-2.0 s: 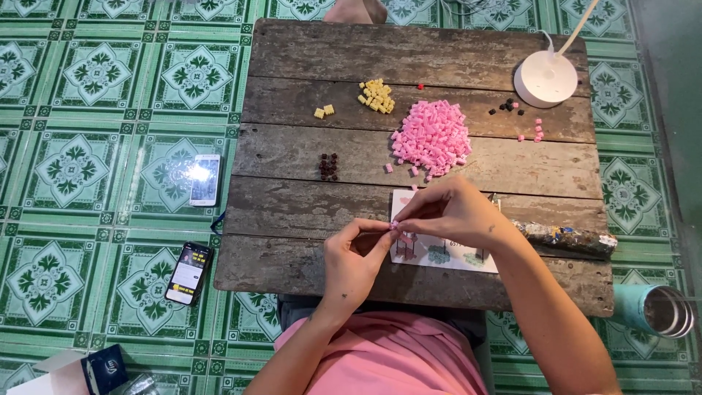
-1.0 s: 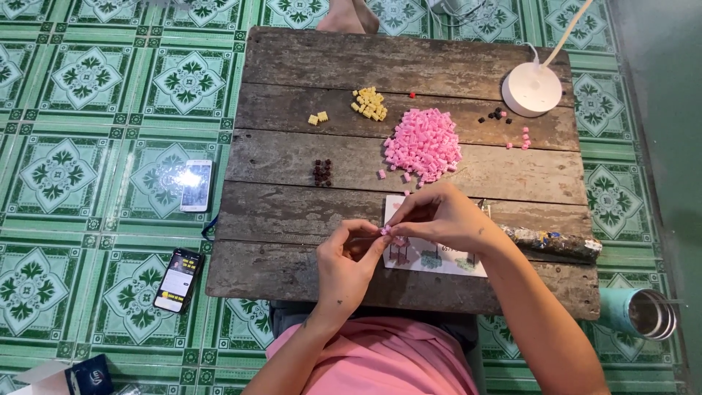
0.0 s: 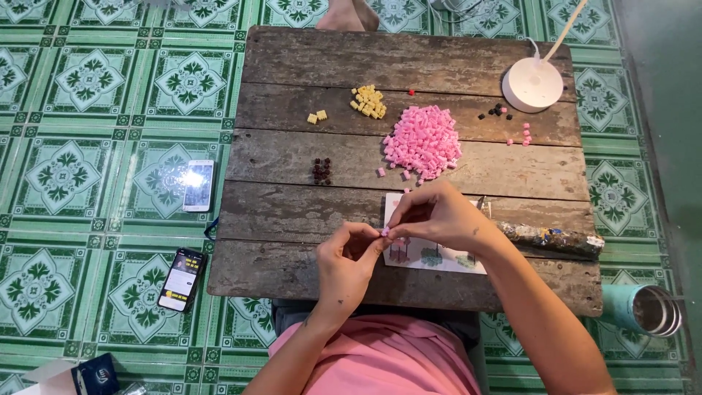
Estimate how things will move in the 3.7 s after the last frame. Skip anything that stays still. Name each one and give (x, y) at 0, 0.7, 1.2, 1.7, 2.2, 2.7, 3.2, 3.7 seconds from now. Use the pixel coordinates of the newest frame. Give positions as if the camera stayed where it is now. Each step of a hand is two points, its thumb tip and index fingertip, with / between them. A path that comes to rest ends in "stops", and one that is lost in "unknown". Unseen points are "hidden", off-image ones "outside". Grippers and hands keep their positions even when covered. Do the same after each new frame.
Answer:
pink brick assembly: (385, 232) (402, 251) (396, 238) (397, 238) (401, 237) stops
small pink brick: (381, 171) hidden hidden hidden (416, 237) (409, 242) stops
left hand: (385, 239)/(377, 236) (393, 252)/(395, 242) (384, 236)/(388, 235) (387, 237)/(388, 234) (404, 239)/(398, 231) (402, 240)/(408, 226) (398, 245)/(407, 225) (398, 245)/(407, 225)
right hand: (385, 238)/(387, 230) (386, 173)/(381, 168) (420, 228)/(421, 224) (429, 244)/(425, 241) (425, 244)/(422, 241) (413, 250)/(411, 250) stops

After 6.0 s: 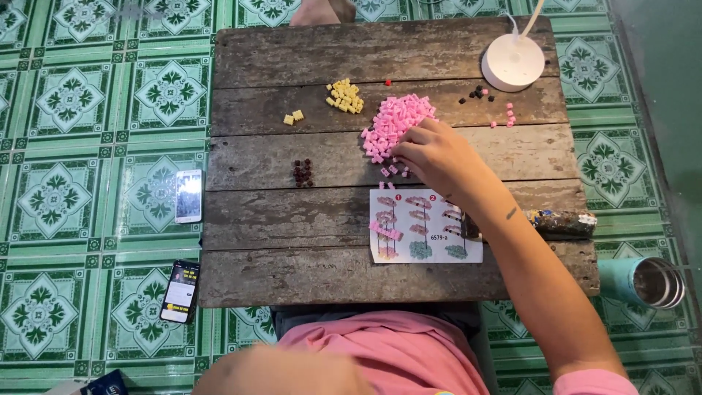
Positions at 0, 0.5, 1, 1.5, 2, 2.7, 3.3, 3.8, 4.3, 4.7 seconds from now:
pink brick assembly: (385, 230) (385, 230) (385, 230) (385, 230) (389, 237) (385, 253) (384, 295) stops
left hand: (675, 326)/(698, 335) (371, 155)/(375, 146) (366, 153)/(370, 150) (376, 218)/(382, 211) (381, 262)/(389, 238) (382, 260)/(381, 239) (368, 194)/(377, 187) (371, 162)/(376, 157) (388, 155)/(392, 145) (391, 154)/(389, 139)
right hand: (399, 161)/(397, 155) (415, 143)/(408, 139) (419, 145)/(412, 141) (424, 161)/(420, 157) (429, 236)/(424, 230) (421, 245)/(417, 236) (411, 177)/(408, 176) (406, 179)/(405, 162) (402, 182)/(403, 165) (403, 173)/(400, 156)

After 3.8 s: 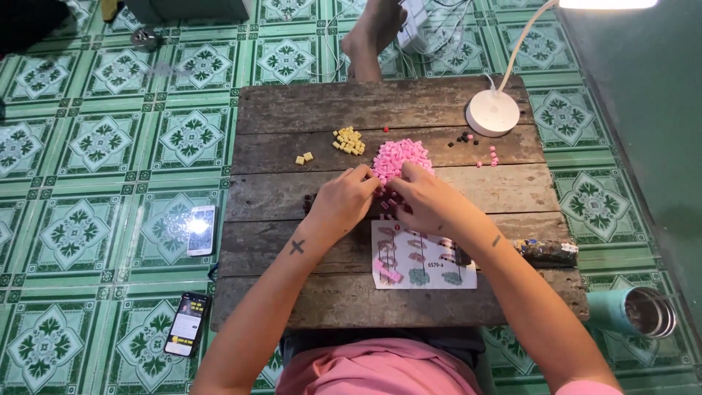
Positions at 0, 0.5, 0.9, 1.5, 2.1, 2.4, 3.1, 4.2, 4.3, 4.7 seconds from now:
left hand: (370, 195)/(374, 190) (384, 187)/(388, 179) (387, 187)/(385, 173) (386, 185)/(388, 167) (388, 190)/(388, 173) (385, 189)/(388, 172) (385, 189)/(388, 173) (384, 180)/(386, 170) (387, 182)/(389, 170) (384, 179)/(382, 167)
right hand: (402, 210)/(401, 194) (399, 213)/(399, 197) (399, 204)/(396, 189) (399, 178)/(394, 166) (393, 181)/(389, 170) (393, 183)/(391, 172) (386, 183)/(387, 171) (396, 176)/(397, 168) (395, 174)/(397, 166) (396, 170)/(396, 161)

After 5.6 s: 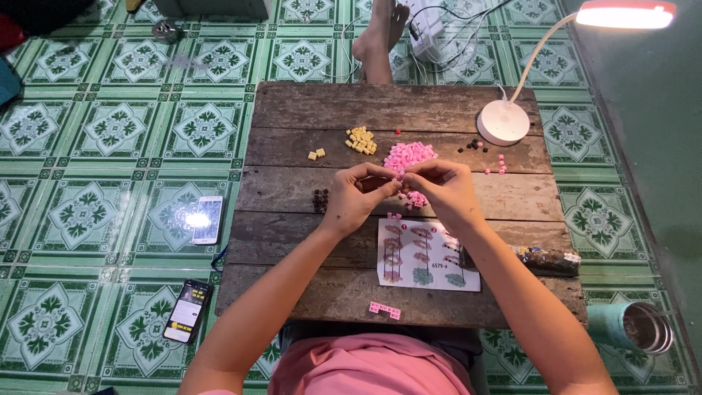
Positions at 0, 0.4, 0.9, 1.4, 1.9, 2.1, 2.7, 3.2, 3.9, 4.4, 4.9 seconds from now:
pink brick assembly: (385, 309) (385, 309) (385, 309) (387, 318) (402, 292) (401, 294) (392, 259) (385, 233) (389, 238) stops
small pink brick piece: (400, 179) (401, 177) (409, 173) (419, 186) hidden hidden hidden (404, 229) (401, 233) stops
left hand: (402, 186)/(398, 173) (403, 185)/(399, 172) (389, 182)/(393, 172) (387, 314)/(383, 308) (401, 292)/(397, 285) (400, 294)/(396, 287) (391, 261)/(391, 255) (389, 237)/(391, 216) (387, 249)/(385, 231) stops
right hand: (400, 176)/(404, 167) (399, 179)/(405, 169) (402, 180)/(408, 167) (419, 189)/(422, 186) (409, 218)/(394, 224) (404, 218)/(392, 215) (413, 205)/(402, 202) (415, 234)/(410, 230) (409, 245)/(404, 232) (408, 248)/(408, 236) (409, 244)/(404, 238)

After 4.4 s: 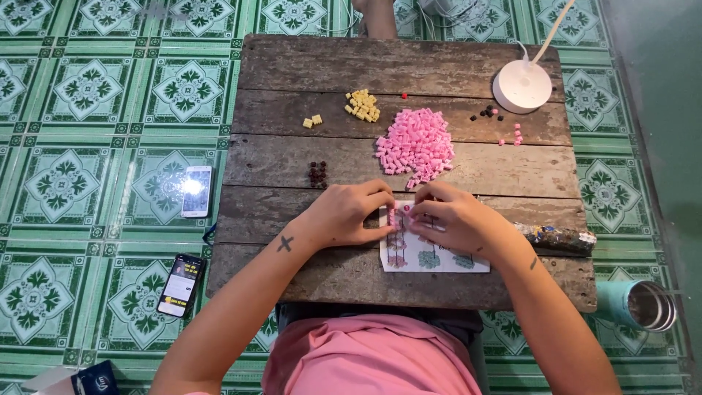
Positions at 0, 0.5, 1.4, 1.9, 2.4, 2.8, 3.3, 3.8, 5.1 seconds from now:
right hand: (412, 228)/(412, 215) (412, 224)/(407, 218) (401, 225)/(399, 218) (403, 225)/(399, 217) (404, 224)/(400, 217) (404, 223)/(399, 216) (402, 224)/(400, 218) (403, 225)/(398, 220) (406, 236)/(391, 223)

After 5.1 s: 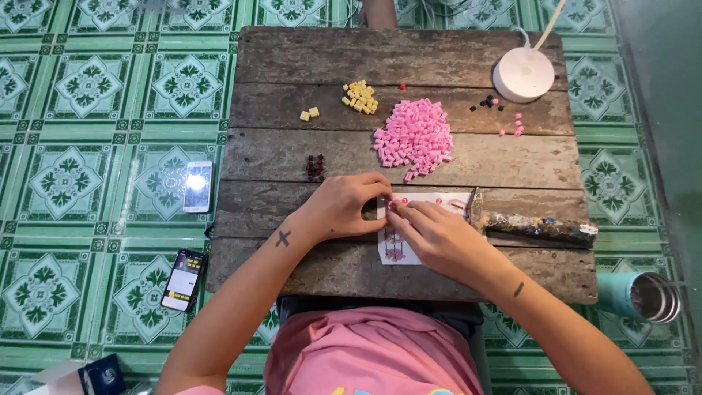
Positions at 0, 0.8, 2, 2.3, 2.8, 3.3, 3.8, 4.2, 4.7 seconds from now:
right hand: (405, 229)/(390, 216) (415, 233)/(387, 207) (413, 206)/(410, 197) (414, 208)/(412, 201) (411, 211)/(408, 206) stops

